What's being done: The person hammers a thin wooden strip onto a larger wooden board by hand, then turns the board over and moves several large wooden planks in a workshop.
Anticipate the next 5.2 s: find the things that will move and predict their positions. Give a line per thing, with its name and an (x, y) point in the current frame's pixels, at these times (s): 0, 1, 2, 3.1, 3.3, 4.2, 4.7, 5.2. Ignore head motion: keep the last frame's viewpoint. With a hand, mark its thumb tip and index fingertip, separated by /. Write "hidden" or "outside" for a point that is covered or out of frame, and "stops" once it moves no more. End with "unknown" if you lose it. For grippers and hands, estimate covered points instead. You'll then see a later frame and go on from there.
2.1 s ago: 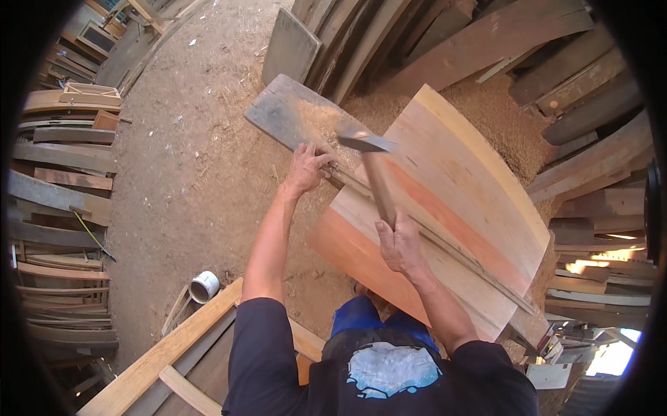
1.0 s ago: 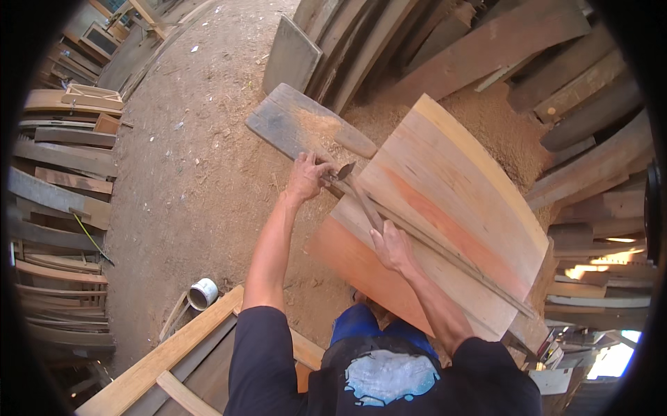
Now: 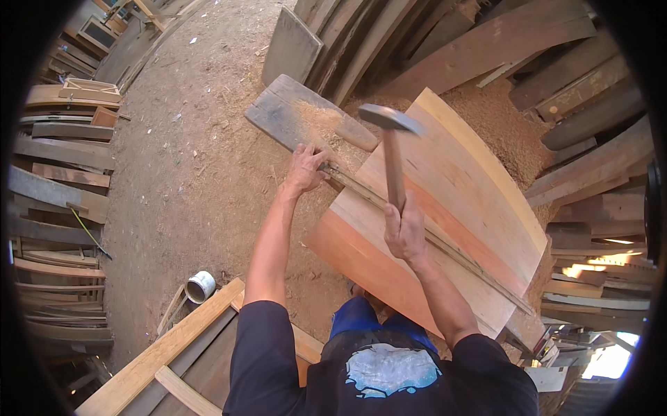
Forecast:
hammer with wooden handle: (393, 161) (368, 180) (420, 205) (455, 258) (483, 292) (480, 382) (463, 388) (478, 371)
bundle of thin wooden strips: (434, 237) (440, 242) (436, 239) (458, 250) (467, 258) (488, 272) (496, 287) hidden
left hand: (325, 177)/(332, 160) (327, 171)/(333, 156) (330, 177)/(335, 160) (414, 229)/(424, 197) (448, 264)/(464, 241) (505, 307)/(520, 290) (513, 307)/(517, 291) (514, 304)/(523, 292)
right hand: (384, 206)/(394, 203) (385, 210)/(397, 204) (383, 218)/(392, 208) (443, 287)/(439, 292) (464, 310)/(457, 315) (471, 384)/(464, 385) (457, 389)/(452, 390) (470, 375)/(462, 377)

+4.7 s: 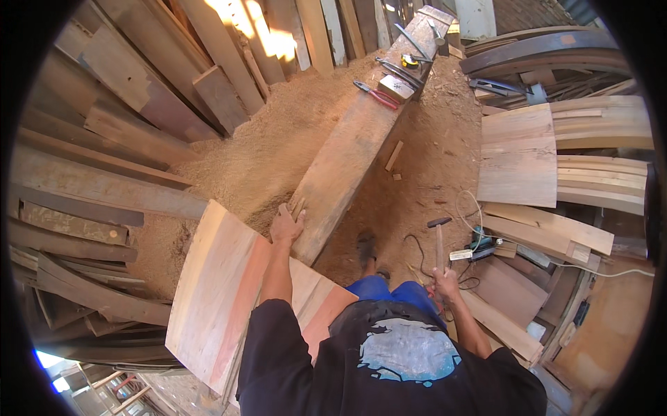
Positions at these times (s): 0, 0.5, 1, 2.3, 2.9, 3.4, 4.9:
hammer with wooden handle: (440, 250) (416, 230) (445, 255) (453, 180) (476, 204) (494, 253) (525, 241)
left hand: (303, 213)/(285, 207) (297, 217)/(280, 201) (289, 212)/(268, 202) (426, 188)/(421, 188) (441, 206)/(434, 203) (464, 249)/(458, 243) (494, 243)/(489, 238)
right hand: (435, 268)/(434, 275) (413, 255)/(416, 264) (424, 269)/(423, 280) (491, 293)/(484, 293) (553, 294)/(551, 293) (576, 281)/(575, 281) (572, 285)/(572, 286)

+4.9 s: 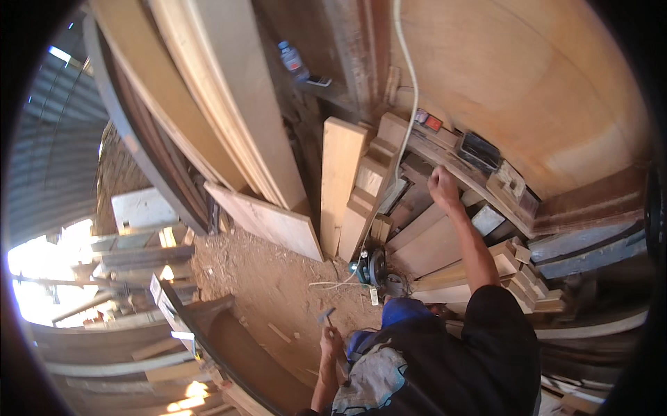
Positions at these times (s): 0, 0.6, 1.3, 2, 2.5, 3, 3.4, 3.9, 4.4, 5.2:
hammer with wooden handle: (328, 322) (280, 375) outside outside outside outside outside outside outside (269, 415)
left hand: (336, 330)/(334, 327) (310, 360)/(309, 356) (272, 412)/(270, 409) outside outside outside outside outside outside outside
right hand: (432, 177)/(434, 175) (305, 358)/(303, 353) outside (272, 401)/(271, 398) outside outside outside outside outside (270, 396)/(263, 395)

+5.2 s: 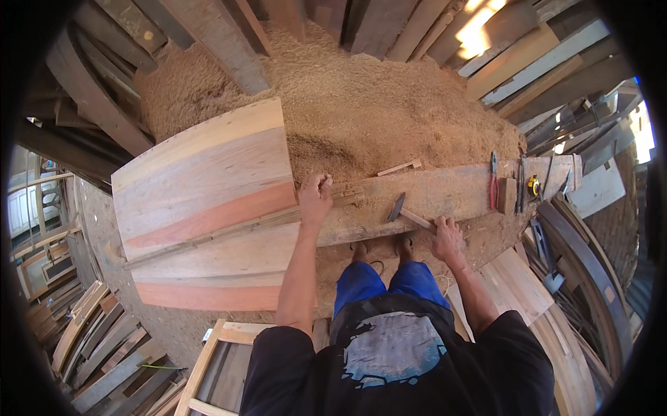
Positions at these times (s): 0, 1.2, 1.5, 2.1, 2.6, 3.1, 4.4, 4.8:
hammer with wooden handle: (417, 218) (370, 191) (368, 191) (372, 190) (373, 189) (372, 190) (376, 193) (366, 191)
left hand: (329, 180)/(325, 179) (336, 187)/(337, 183) (338, 187)/(339, 183) (339, 187)/(340, 183) (345, 185)/(343, 183) (344, 186)/(343, 184) (337, 185)/(335, 184) (337, 186)/(335, 185)
right hand: (433, 237)/(440, 223) (387, 224)/(389, 197) (380, 228)/(384, 214) (387, 218)/(389, 192) (389, 220)/(390, 193) (385, 222)/(388, 193) (388, 224)/(391, 197) (383, 223)/(381, 192)

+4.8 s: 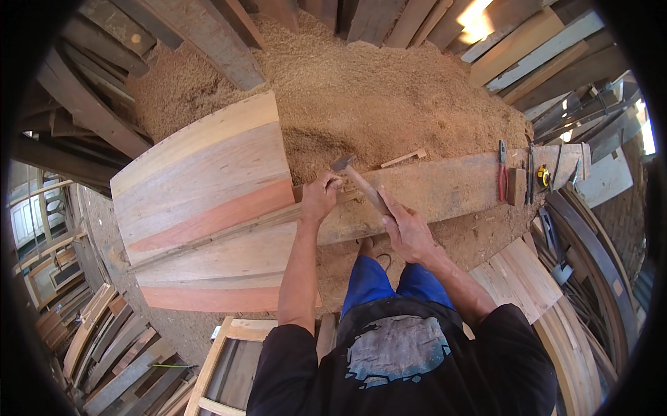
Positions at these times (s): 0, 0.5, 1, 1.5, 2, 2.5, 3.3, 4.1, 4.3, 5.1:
hammer with wooden handle: (366, 188) (360, 191) (368, 186) (372, 183) (361, 204) (375, 190) (371, 196) (387, 189) (370, 192) (384, 198)
left hand: (338, 181)/(336, 179) (340, 181)/(337, 177) (341, 181)/(339, 179) (328, 181)/(326, 177) (328, 185)/(323, 177) (346, 179)/(345, 176) (345, 179)/(345, 176) (344, 175)/(343, 173) (344, 180)/(343, 178) (328, 184)/(322, 183)
right hand: (387, 220)/(384, 187) (385, 222)/(383, 191) (384, 221)/(386, 190) (389, 215)/(391, 189) (378, 233)/(381, 213) (387, 222)/(391, 190) (387, 218)/(392, 198) (384, 215)/(393, 208) (383, 218)/(392, 213) (390, 218)/(396, 202)

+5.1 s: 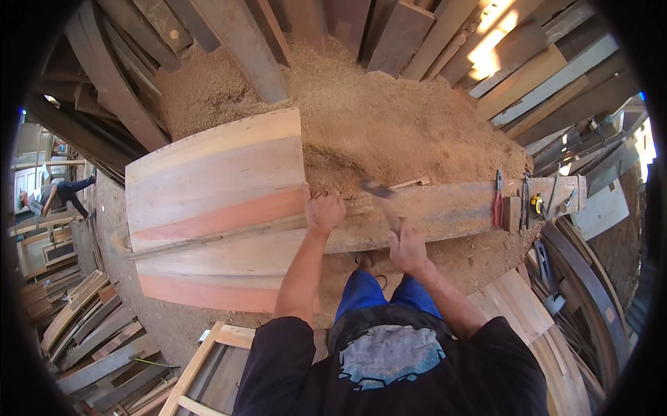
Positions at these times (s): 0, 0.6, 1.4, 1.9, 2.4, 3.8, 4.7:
hammer with wooden handle: (389, 212) (416, 220) (399, 212) (393, 158) (387, 181) (382, 205) (388, 176)
right hand: (392, 231)/(399, 217) (389, 229)/(396, 220) (393, 226)/(401, 222) (401, 175)/(396, 165) (402, 176)/(399, 169) (398, 213)/(403, 204) (398, 220)/(407, 207)

